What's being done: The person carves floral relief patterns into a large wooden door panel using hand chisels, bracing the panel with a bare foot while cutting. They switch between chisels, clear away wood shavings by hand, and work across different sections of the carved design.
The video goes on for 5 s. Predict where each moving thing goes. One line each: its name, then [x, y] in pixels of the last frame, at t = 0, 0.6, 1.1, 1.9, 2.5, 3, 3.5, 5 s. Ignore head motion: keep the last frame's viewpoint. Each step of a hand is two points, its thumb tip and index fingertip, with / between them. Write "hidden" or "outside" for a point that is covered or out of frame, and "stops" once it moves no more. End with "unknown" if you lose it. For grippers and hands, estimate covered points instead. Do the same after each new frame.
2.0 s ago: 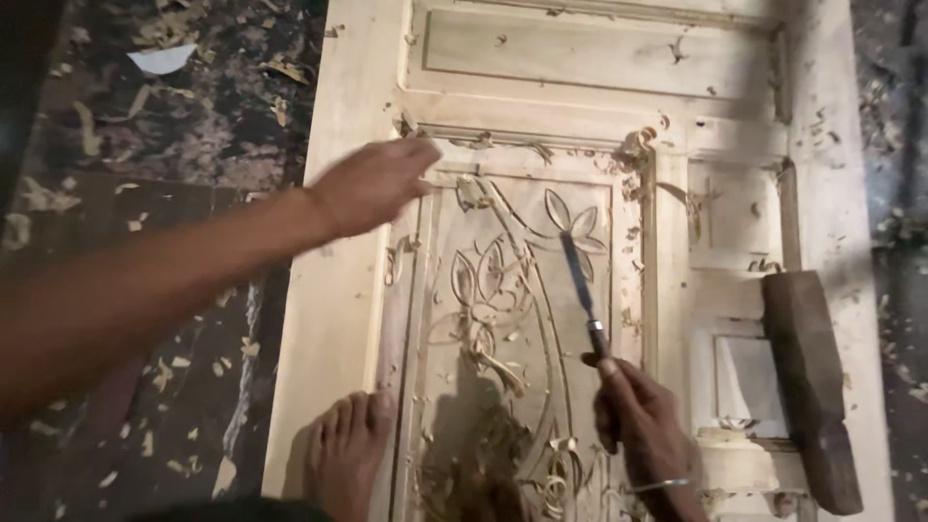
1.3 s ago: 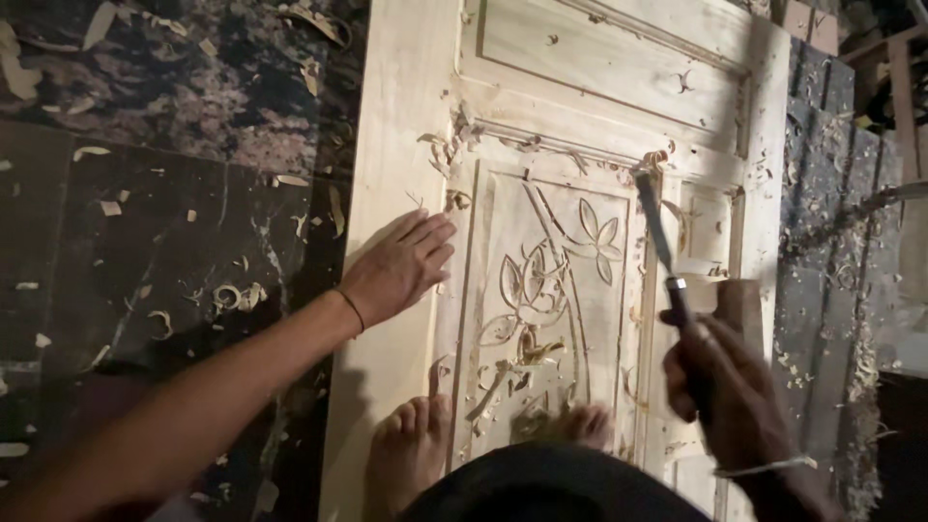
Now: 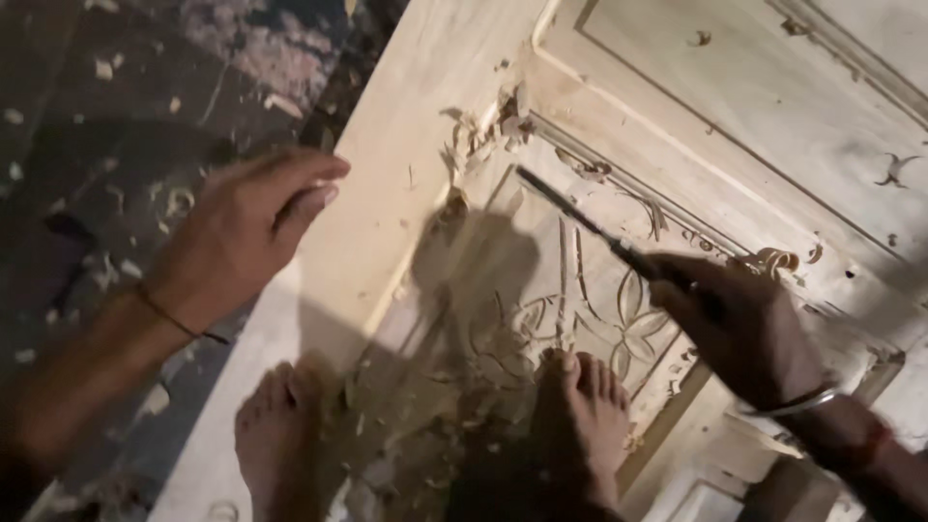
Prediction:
wood chisel with dark handle: [626, 255] [488, 146] hidden hidden hidden hidden hidden [506, 115]
left hand: [335, 195]/[341, 169] [492, 165]/[526, 119] [533, 149]/[551, 132] [549, 165]/[556, 126] [547, 161]/[572, 154] [551, 183]/[574, 156] [531, 163]/[542, 144] [524, 166]/[517, 149]
right hand: [651, 295]/[643, 264] [557, 372]/[556, 332] [576, 378]/[569, 341] [571, 382]/[564, 344] [582, 390]/[563, 341] [538, 398]/[556, 349] [547, 400]/[554, 334] [572, 383]/[554, 331]

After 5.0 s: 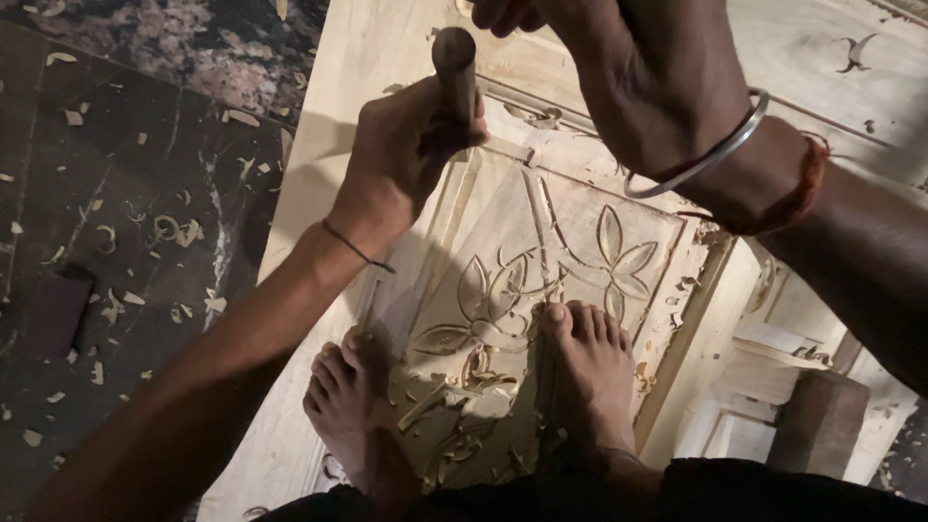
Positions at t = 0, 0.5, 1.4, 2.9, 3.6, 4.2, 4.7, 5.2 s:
wood chisel with dark handle: [457, 84] [479, 153] hidden [483, 102] [489, 118] [561, 134] [521, 114] [505, 107]
left hand: [485, 130]/[476, 116] [488, 158]/[492, 152] [492, 158]/[501, 135] [479, 130]/[486, 124] [496, 142]/[487, 122] [516, 154]/[548, 129] [512, 144]/[513, 135] [507, 133]/[503, 109]
right hand: [593, 348]/[566, 300] outside/[494, 35] [351, 74]/[395, 77] [487, 57]/[473, 10] [503, 40]/[477, 8] outside outside outside

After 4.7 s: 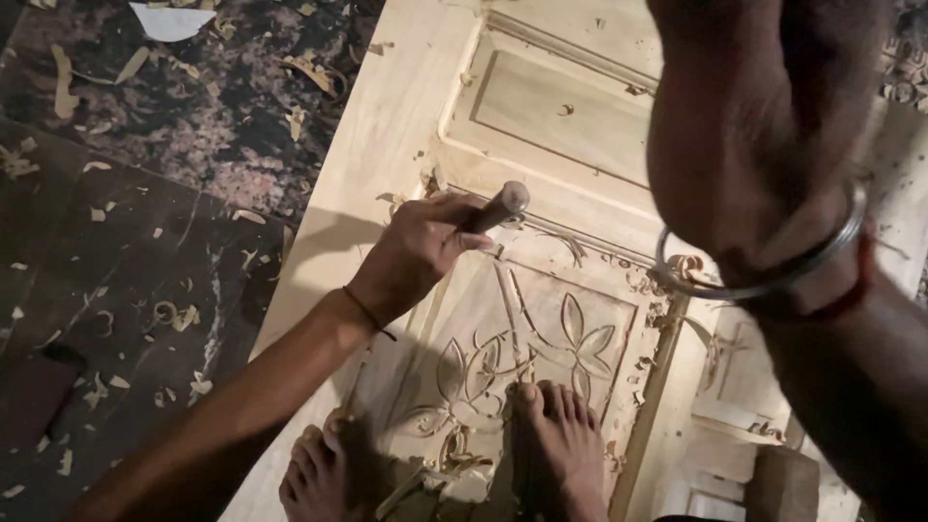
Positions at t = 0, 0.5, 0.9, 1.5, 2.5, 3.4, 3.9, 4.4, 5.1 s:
wood chisel with dark handle: [493, 212] [479, 206] [456, 194] [463, 202] [473, 208] [452, 242] [485, 223] [455, 208] [402, 181]
left hand: [486, 236]/[487, 228] [481, 227]/[478, 207] [460, 218]/[461, 210] [474, 228]/[462, 218] [478, 239]/[471, 222] [457, 255]/[466, 236] [460, 237]/[489, 221] [447, 250]/[489, 232] [424, 212]/[432, 203]
right hand: [434, 134]/[418, 119] [458, 118]/[424, 109] [495, 131]/[445, 106] [485, 134]/[445, 125] [496, 143]/[456, 136] [498, 135]/[455, 127] [539, 128]/[452, 113] [412, 173]/[413, 192] [495, 128]/[455, 133]

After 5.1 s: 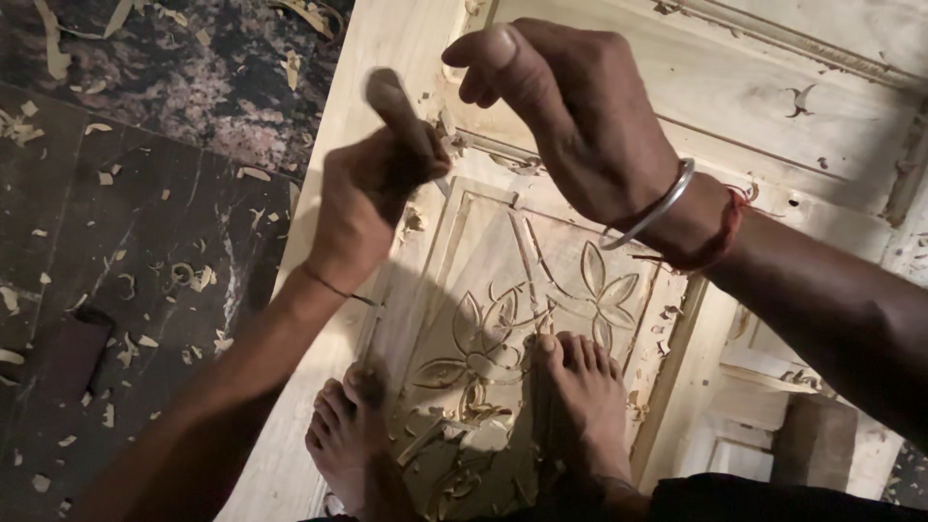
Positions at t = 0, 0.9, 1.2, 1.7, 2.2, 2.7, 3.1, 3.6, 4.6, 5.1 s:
wood chisel with dark handle: [407, 128] hidden hidden [458, 283] [454, 302] [443, 279] [447, 291] [448, 287] [442, 262] [586, 298]
left hand: [433, 161]/[441, 150] [482, 214]/[495, 198] [441, 194]/[455, 191] [485, 318]/[458, 294] [395, 338]/[418, 323] [422, 337]/[423, 311] [429, 341]/[430, 320] [429, 335]/[428, 314] [439, 323]/[432, 299] [478, 287]/[469, 238]
right hand: [499, 47]/[459, 65] [398, 179]/[367, 134] [408, 154]/[380, 132] [474, 259]/[454, 283] [460, 270]/[458, 295] [459, 247]/[453, 277] [458, 249]/[455, 281] [461, 248]/[459, 281] [463, 264]/[446, 269] [583, 310]/[583, 280]

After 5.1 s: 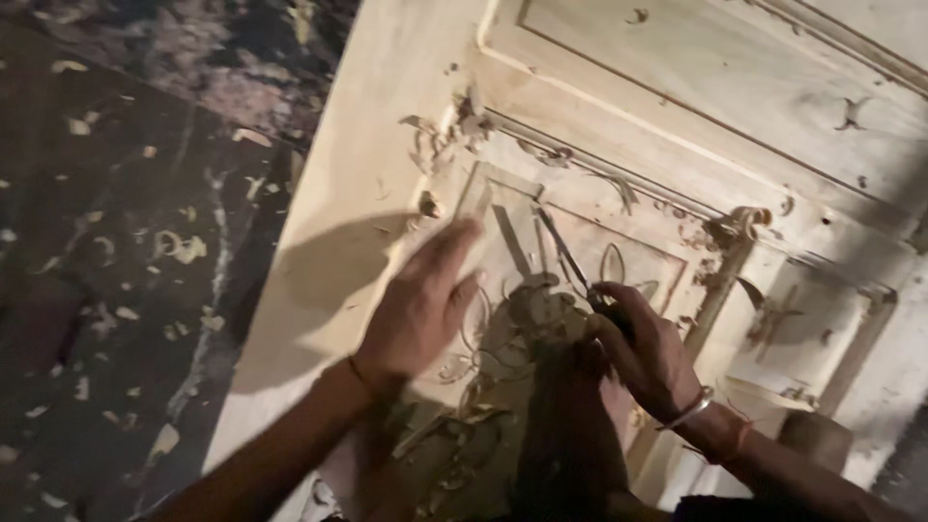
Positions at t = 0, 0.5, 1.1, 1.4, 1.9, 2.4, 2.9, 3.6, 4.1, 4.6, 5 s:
wood chisel with dark handle: [592, 296] [678, 298] [674, 350] [686, 352] [677, 341] [688, 348] [679, 343] [678, 340] [669, 337] [638, 319] [658, 328]
left hand: [482, 275]/[476, 223] [555, 354]/[570, 327] [417, 322]/[433, 262] [417, 337]/[430, 263] [415, 335]/[428, 258] [410, 334]/[427, 260] [414, 330]/[432, 257] [415, 323]/[436, 254] [418, 317]/[439, 252] [419, 325]/[441, 254] [417, 325]/[438, 256]
right hand: [588, 308]/[589, 276] [675, 334]/[673, 304] [699, 390]/[698, 347] [710, 392]/[703, 345] [704, 384]/[698, 341] [704, 382]/[699, 338] [698, 380]/[692, 339] [692, 375]/[688, 334] [680, 374]/[673, 333] [669, 369]/[659, 326] [670, 358]/[664, 312]

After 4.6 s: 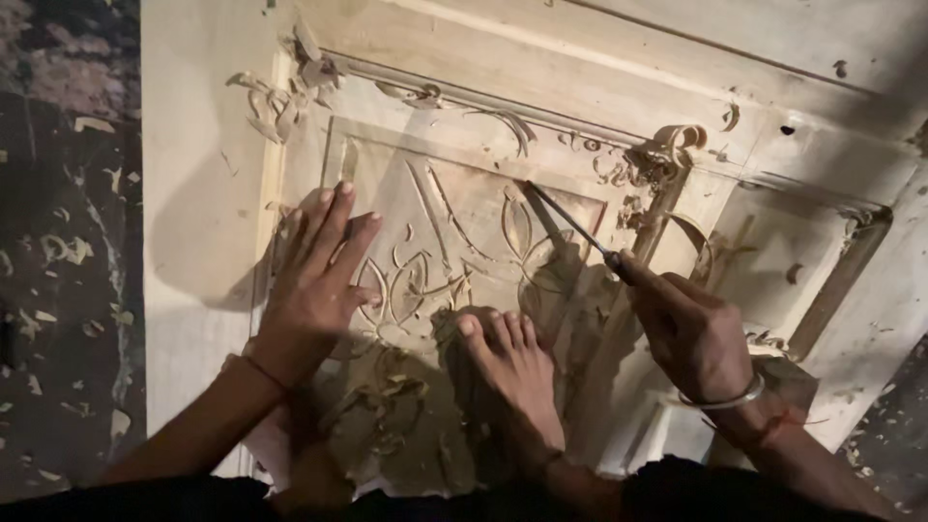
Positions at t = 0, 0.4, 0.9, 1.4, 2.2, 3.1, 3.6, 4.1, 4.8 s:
wood chisel with dark handle: [612, 260] [631, 269] [613, 256] [637, 265] [613, 259] [588, 243] [574, 237] [559, 235] [567, 232]
left hand: [372, 289]/[378, 216] [373, 289]/[380, 217] [377, 282]/[381, 213] [382, 287]/[383, 214] [376, 286]/[379, 215] [388, 287]/[386, 214] [397, 283]/[390, 208] [409, 288]/[400, 210] [416, 276]/[408, 204]
right hand: [647, 311]/[633, 266] [645, 300]/[635, 251] [634, 290]/[620, 249] [652, 298]/[645, 259] [642, 296]/[634, 254] [618, 280]/[608, 242] [592, 265]/[579, 228] [580, 265]/[573, 231] [585, 269]/[582, 228]

